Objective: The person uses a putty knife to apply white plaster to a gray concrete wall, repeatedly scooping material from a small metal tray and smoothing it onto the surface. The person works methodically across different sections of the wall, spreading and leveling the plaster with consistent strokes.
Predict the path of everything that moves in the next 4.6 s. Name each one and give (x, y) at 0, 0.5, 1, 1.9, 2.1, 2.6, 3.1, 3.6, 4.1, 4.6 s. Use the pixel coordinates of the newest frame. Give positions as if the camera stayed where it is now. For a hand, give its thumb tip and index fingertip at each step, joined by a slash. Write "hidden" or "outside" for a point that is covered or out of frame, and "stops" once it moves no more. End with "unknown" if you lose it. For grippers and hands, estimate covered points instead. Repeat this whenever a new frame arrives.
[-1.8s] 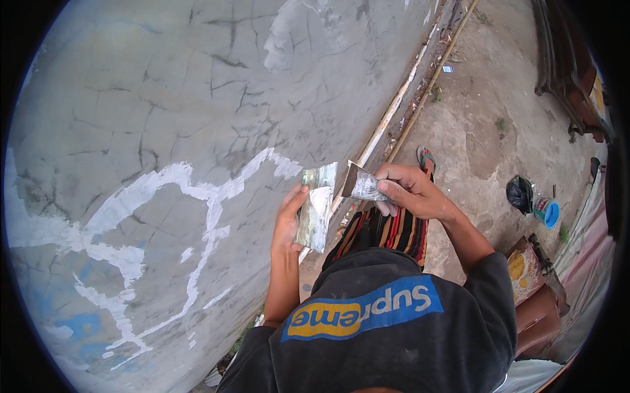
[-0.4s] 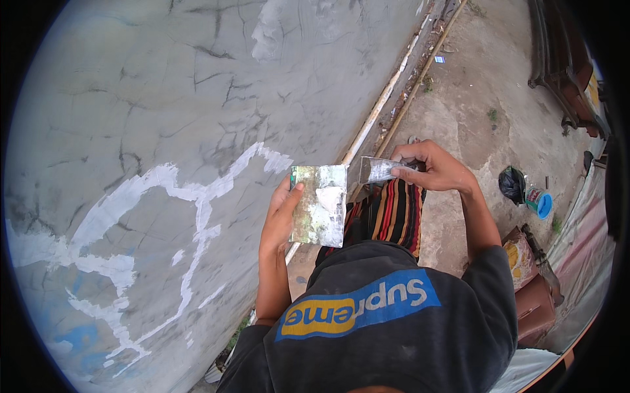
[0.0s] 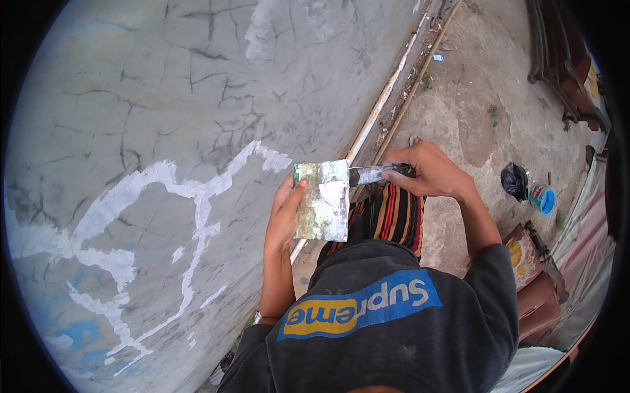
plaster-covered metal plate: (321, 200) (322, 192) (318, 192) (336, 213) (337, 214) (335, 211) (336, 207) (335, 203) (340, 201) (342, 193)
putty knife with yellow handle: (382, 173) (383, 151) (376, 168) (391, 165) (391, 168) (402, 167) (397, 168) (393, 171) (398, 178) (390, 192)
left hand: (305, 179)/(313, 168) (307, 179)/(320, 171) (304, 180)/(316, 173) (323, 190)/(329, 181) (323, 191)/(329, 181) (323, 186)/(330, 179) (323, 183)/(330, 177) (321, 180)/(327, 178) (328, 179)/(332, 175) (334, 173)/(337, 165)
right hand: (391, 172)/(388, 168) (390, 172)/(385, 131) (398, 182)/(379, 162) (418, 159)/(394, 159) (420, 161)/(397, 163) (430, 165)/(409, 161) (420, 169)/(402, 163) (415, 173)/(395, 166) (408, 176)/(395, 170) (400, 191)/(383, 187)

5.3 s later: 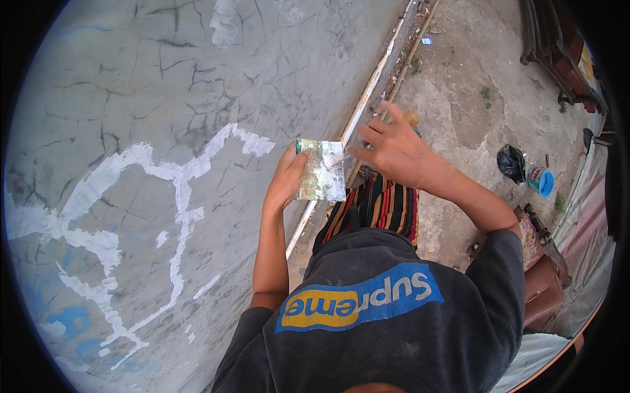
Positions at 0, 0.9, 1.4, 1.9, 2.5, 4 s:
plaster-covered metal plate: (321, 170) (317, 172) (245, 229) (245, 230) (261, 217) (271, 219)
putty knife with yellow handle: (348, 156) (358, 151) (367, 115) (350, 96) (356, 113) (368, 117)
left hand: (306, 152)/(314, 146) (302, 156)/(307, 148) (225, 223)/(230, 213) (229, 221)/(234, 215) (246, 201)/(254, 194) (257, 200)/(266, 194)
right hand: (369, 154)/(356, 151) (378, 145)/(365, 142) (376, 119)/(363, 107) (357, 96)/(342, 88) (360, 112)/(347, 105) (372, 117)/(361, 111)

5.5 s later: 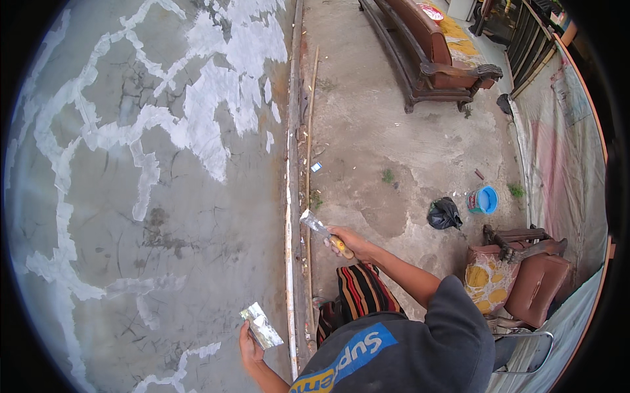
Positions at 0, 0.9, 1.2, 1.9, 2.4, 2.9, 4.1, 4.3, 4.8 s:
plaster-covered metal plate: (262, 325) (243, 330) (232, 326) (222, 300) (228, 312) (225, 306) (220, 310) stops
putty knife with yellow handle: (326, 234) (235, 233) (231, 249) (234, 215) (214, 242) (219, 233) (103, 151) (65, 167) (41, 187)
left hand: (244, 321)/(252, 315) (228, 333)/(234, 323) (216, 330)/(223, 320) (207, 308)/(214, 293) (215, 322)/(218, 307) (211, 315)/(216, 301) (207, 318)/(210, 304) stops
right hand: (329, 228)/(322, 235) (241, 233)/(232, 227) (235, 249)/(225, 242) (236, 212)/(227, 212) (215, 238)/(209, 241) (220, 228)/(214, 232) (103, 152)/(98, 133) (66, 170)/(58, 155) (56, 199)/(34, 185)

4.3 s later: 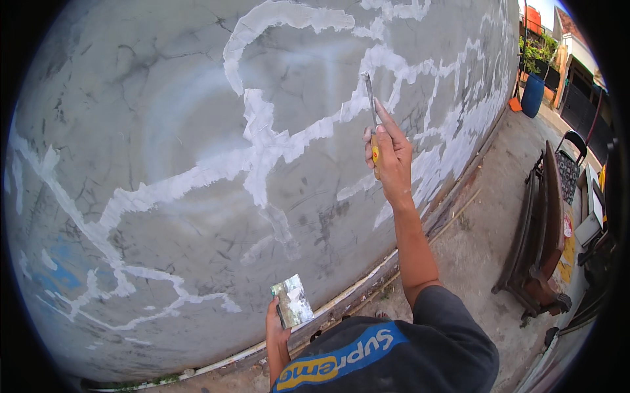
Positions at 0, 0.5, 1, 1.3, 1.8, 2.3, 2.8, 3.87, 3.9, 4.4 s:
plaster-covered metal plate: (292, 302) (288, 302) (302, 297) (308, 298) (311, 294) (309, 295) hidden (316, 301) stops
putty knife with yellow handle: (374, 120) (336, 91) (346, 91) (337, 89) (340, 95) (340, 108) (358, 84) (356, 101) (353, 106) (353, 93)
left hand: (275, 296)/(287, 291) (272, 296)/(283, 292) (287, 289)/(300, 286) (294, 288)/(307, 286) stops
right hand: (378, 125)/(374, 102) (334, 117)/(335, 81) (361, 114)/(348, 86) (343, 111)/(335, 87) (355, 115)/(341, 90) (353, 129)/(342, 104) (372, 105)/(361, 80) (364, 119)/(355, 96) (364, 127)/(354, 104) (365, 113)/(354, 91)

